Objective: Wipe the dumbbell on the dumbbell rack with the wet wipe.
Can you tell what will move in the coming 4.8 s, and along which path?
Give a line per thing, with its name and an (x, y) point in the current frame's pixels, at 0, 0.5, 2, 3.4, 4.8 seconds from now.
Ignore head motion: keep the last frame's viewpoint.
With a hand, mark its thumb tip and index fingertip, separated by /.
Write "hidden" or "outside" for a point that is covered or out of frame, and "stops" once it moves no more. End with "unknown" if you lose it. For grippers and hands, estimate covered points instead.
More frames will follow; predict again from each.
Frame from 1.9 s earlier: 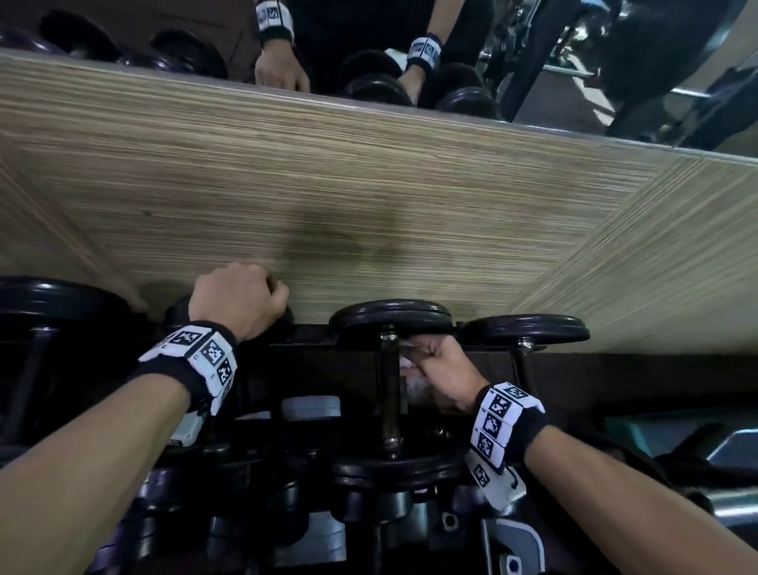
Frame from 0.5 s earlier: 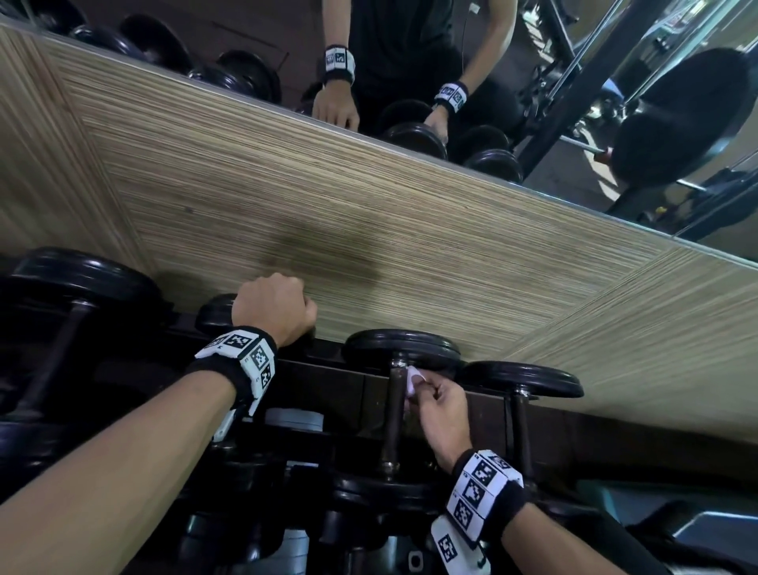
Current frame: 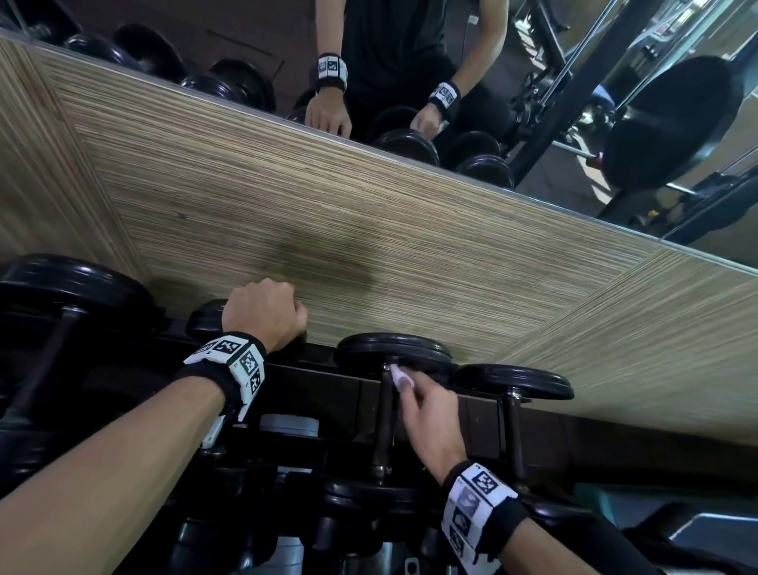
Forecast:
white wet wipe: (400, 377) (405, 390) (398, 417) (408, 384) (368, 377)
left hand: (300, 298)/(283, 304) (299, 297)/(284, 305) (393, 419)/(395, 415) (405, 387)/(416, 380) (359, 384)/(362, 385)
right hand: (407, 377)/(397, 370) (410, 387)/(404, 394) (415, 413)/(411, 409) (427, 415)/(414, 419) (426, 417)/(412, 425)

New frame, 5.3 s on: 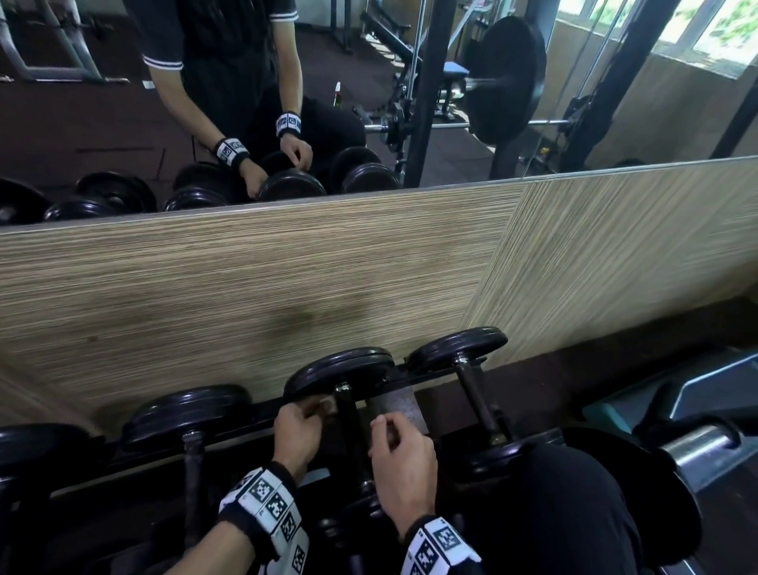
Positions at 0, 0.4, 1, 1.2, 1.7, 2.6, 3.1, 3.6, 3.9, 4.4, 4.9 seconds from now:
white wet wipe: (326, 405) (343, 395) (373, 407) (362, 396) (366, 403) (371, 435) (375, 449) (378, 462) (360, 401) (372, 449) (377, 456)
left hand: (324, 413)/(335, 404) (346, 405)/(353, 393) (214, 498)/(212, 493) (196, 507)/(201, 509) (188, 513)/(191, 510) (184, 513)/(192, 513) stops
right hand: (380, 418)/(371, 432) (376, 417)/(371, 420) (375, 402)/(373, 408) (360, 401)/(355, 414) (366, 409)/(351, 411) (370, 432)/(359, 448) (375, 448)/(370, 461) (380, 464)/(376, 472) (362, 399)/(353, 403) (374, 444)/(363, 450) (379, 449)/(369, 452)

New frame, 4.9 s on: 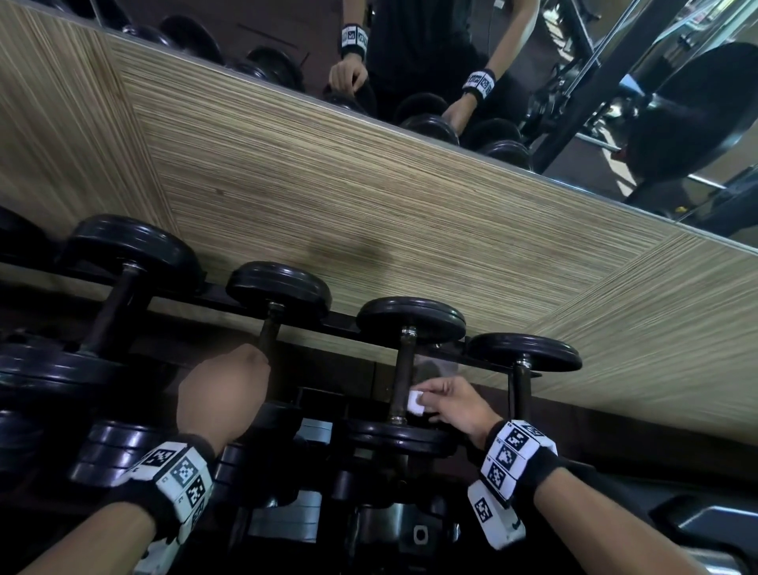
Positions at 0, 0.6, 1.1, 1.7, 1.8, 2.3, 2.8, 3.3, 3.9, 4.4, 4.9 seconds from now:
white wet wipe: (416, 402) (416, 409) (415, 384) (404, 382) (398, 410) (407, 364) (405, 342) (393, 383) (395, 346) stops
left hand: (259, 360)/(265, 367) (259, 360)/(265, 367) (260, 359)/(265, 367) (260, 359)/(265, 368) (260, 360)/(264, 368) (260, 360)/(265, 369) (261, 360)/(265, 370) (386, 391)/(385, 362) (394, 352)/(399, 355) (390, 345)/(398, 345) (392, 347)/(401, 347)
right hand: (420, 398)/(411, 395) (417, 414)/(415, 418) (417, 387)/(412, 387) (406, 384)/(398, 386) (398, 411)/(393, 412) (413, 365)/(403, 372) (410, 346)/(408, 355) (397, 384)/(395, 376) (500, 409)/(501, 411) (499, 412)/(491, 418) (496, 410)/(489, 416)

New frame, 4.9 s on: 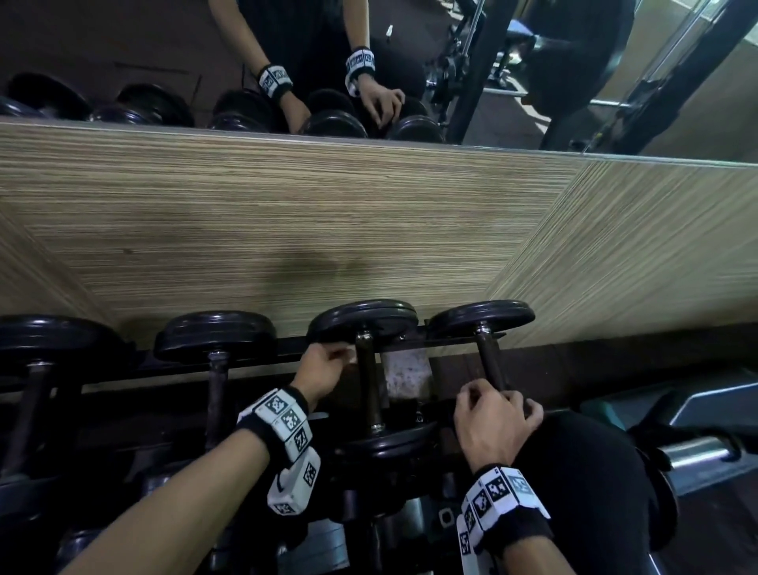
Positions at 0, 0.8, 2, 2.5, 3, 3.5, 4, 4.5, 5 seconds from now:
white wet wipe: (349, 353) (349, 360) (357, 399) (357, 408) (359, 415) (302, 429) (245, 432) (232, 440) (224, 447)
left hand: (352, 357)/(359, 354) (347, 361)/(354, 355) (357, 397)/(367, 396) (358, 404)/(365, 402) (358, 414)/(366, 419) (297, 424)/(296, 424) (35, 432)/(14, 445) (23, 428)/(13, 437) (19, 431)/(8, 440)
right hand: (466, 387)/(462, 394) (464, 392)/(460, 397) (463, 390)/(460, 397) (462, 391)/(460, 397) (462, 391)/(460, 397) (303, 407)/(297, 387) (241, 432)/(240, 432) (222, 448)/(237, 453) (212, 446)/(218, 451)

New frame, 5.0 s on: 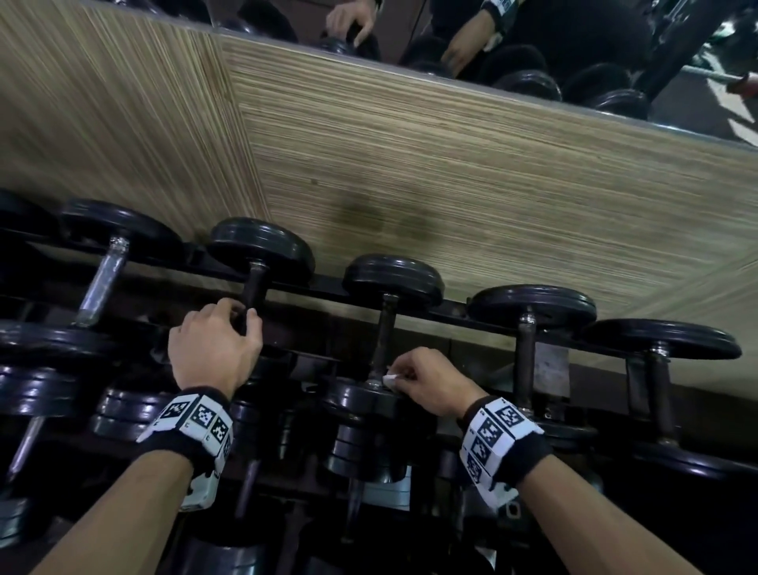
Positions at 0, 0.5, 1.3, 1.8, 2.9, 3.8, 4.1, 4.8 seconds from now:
white wet wipe: (392, 381) (390, 381) (381, 370) (361, 369) (371, 362) (402, 310) (405, 312) (405, 318)
left hand: (251, 315)/(240, 318) (248, 315)/(239, 320) (379, 371)/(378, 362) (361, 381)/(368, 377) (363, 363)/(372, 365) (347, 343)/(359, 353) stops
right hand: (385, 376)/(385, 382) (392, 377)/(393, 381) (385, 369)/(378, 367) (411, 358)/(396, 360) (404, 365)/(397, 357) (395, 312)/(389, 310) (406, 305)/(397, 309) (406, 310)/(399, 319)

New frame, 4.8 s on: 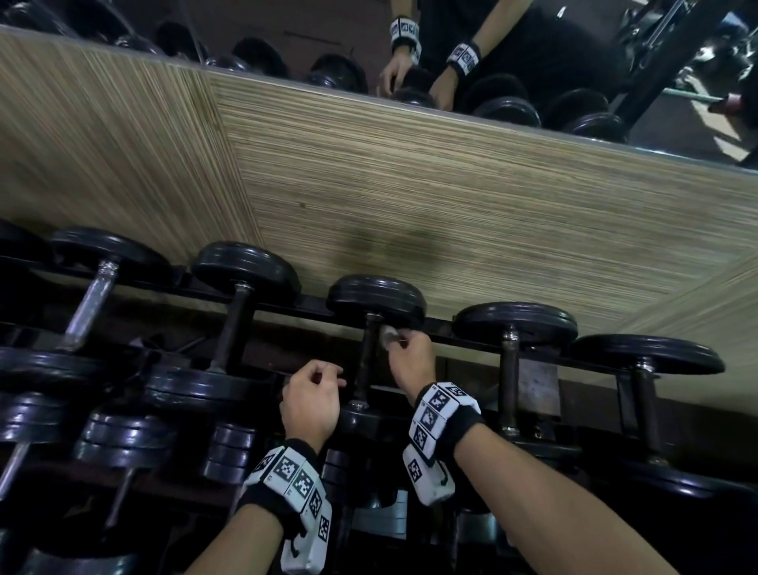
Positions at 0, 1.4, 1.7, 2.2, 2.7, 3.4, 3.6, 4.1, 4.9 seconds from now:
white wet wipe: (388, 337) (383, 327) (360, 332) (341, 332) (361, 324) (369, 320) (350, 338) (361, 324) (391, 345)
left hand: (327, 365)/(342, 373) (327, 364)/(343, 372) (338, 357)/(344, 357) (344, 330)/(347, 334) (354, 320)/(365, 321) (359, 326)/(368, 318) (342, 331)/(344, 339) (357, 323)/(368, 318) (228, 336)/(222, 336)
right hand: (389, 329)/(382, 338) (385, 325)/(374, 331) (366, 335)/(356, 331) (392, 358)/(379, 358) (388, 359)/(374, 374) (387, 360)/(374, 375) (390, 361)/(373, 377) (385, 361)/(374, 374) (387, 340)/(388, 343)

